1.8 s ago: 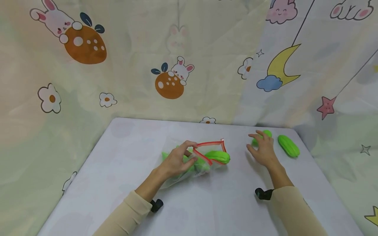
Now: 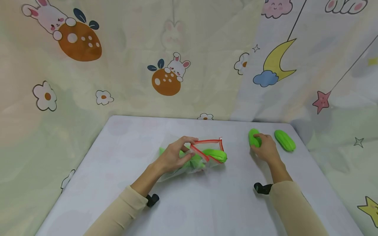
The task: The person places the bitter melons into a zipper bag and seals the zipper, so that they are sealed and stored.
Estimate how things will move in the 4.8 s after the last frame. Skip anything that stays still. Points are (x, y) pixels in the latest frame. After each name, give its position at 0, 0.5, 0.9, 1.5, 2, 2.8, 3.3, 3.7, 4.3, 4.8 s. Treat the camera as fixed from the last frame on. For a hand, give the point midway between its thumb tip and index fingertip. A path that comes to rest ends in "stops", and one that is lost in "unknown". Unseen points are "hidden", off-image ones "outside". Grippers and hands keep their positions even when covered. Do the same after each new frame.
green bitter melon: (255, 139) (246, 140) (242, 136) (237, 138) (237, 138) (229, 143) (226, 145) (226, 143) (220, 151) (221, 152)
right hand: (255, 141) (252, 141) (247, 139) (246, 142) (247, 143) (241, 148) (238, 146) (236, 147) (229, 152) (228, 156)

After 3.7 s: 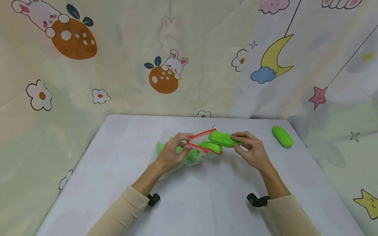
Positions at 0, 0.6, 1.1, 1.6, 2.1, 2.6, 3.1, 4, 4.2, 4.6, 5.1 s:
clear zipper bag with red seal: (187, 152) (184, 151) (183, 154) (182, 156) (181, 155) (181, 156) stops
green bitter melon: (224, 140) (219, 148) (220, 149) (215, 150) (212, 149) (210, 150) (209, 149) (205, 148) stops
green bitter melon: (210, 148) (208, 154) (208, 155) (204, 155) (202, 156) (202, 157) (202, 156) (199, 157) stops
left hand: (192, 146) (194, 147) (195, 151) (197, 156) (196, 154) (196, 154) (196, 154) (193, 161) (193, 162) (192, 163) (189, 163)
right hand: (234, 144) (228, 149) (227, 153) (222, 154) (219, 155) (217, 154) (217, 153) (253, 136) (260, 135) (278, 135) (282, 138)

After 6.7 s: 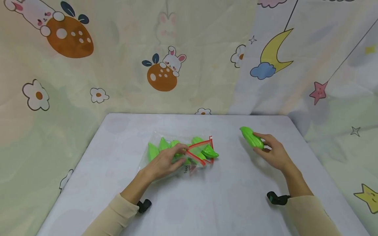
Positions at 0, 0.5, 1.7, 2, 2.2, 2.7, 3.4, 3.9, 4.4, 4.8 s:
green bitter melon: (252, 138) (243, 144) (223, 154) (217, 154) (214, 155) (208, 158) (202, 161) (200, 164) stops
right hand: (256, 141) (249, 147) (235, 154) (229, 154) (226, 153) (218, 155) (213, 158) (210, 163) (216, 159) (213, 178)

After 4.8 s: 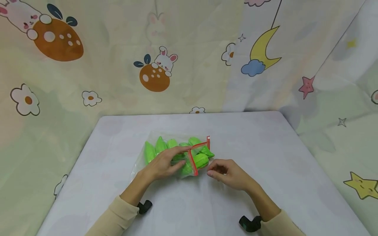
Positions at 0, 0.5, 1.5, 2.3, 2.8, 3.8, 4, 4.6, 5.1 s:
clear zipper bag with red seal: (175, 157) (174, 157) (181, 155) (178, 149) (177, 151) (189, 137) (187, 140) (196, 138) (196, 138)
green bitter melon: (201, 147) (201, 147) (206, 143) (192, 131) (179, 125) (185, 116) (185, 116) (197, 118) (196, 119)
green bitter melon: (197, 163) (197, 163) (199, 161) (195, 153) (198, 144) (213, 130) (212, 134) (220, 140) (220, 141)
green bitter melon: hidden hidden (189, 149) (182, 143) (177, 139) (189, 129) (188, 131) (198, 131) (199, 132)
left hand: (189, 157) (189, 156) (199, 133) (184, 120) (167, 113) (168, 102) (170, 101) (179, 101) (177, 102)
right hand: (209, 175) (196, 183) (201, 182) (206, 172) (219, 158) (242, 142) (243, 142) (249, 143) (251, 143)

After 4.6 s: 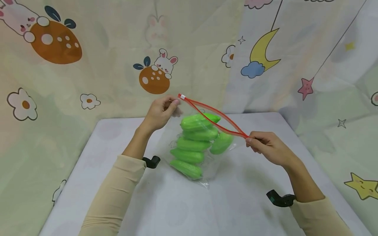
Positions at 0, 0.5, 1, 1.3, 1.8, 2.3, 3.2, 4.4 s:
clear zipper bag with red seal: (198, 141) (198, 141) (205, 145) (206, 146) (203, 146) (203, 148) (199, 150) (193, 144)
green bitter melon: (200, 121) (199, 123) (211, 126) (213, 126) (213, 127) (212, 128) (206, 131) (196, 128)
green bitter melon: (221, 143) (222, 144) (224, 149) (224, 149) (222, 150) (221, 150) (218, 150) (209, 151)
green bitter melon: (200, 134) (201, 135) (208, 137) (209, 137) (207, 137) (206, 138) (202, 139) (194, 137)
left hand: (180, 104) (178, 105) (196, 109) (202, 111) (204, 114) (205, 114) (197, 114) (174, 105)
right hand: (251, 146) (253, 146) (253, 131) (235, 117) (209, 109) (209, 111) (203, 117) (237, 135)

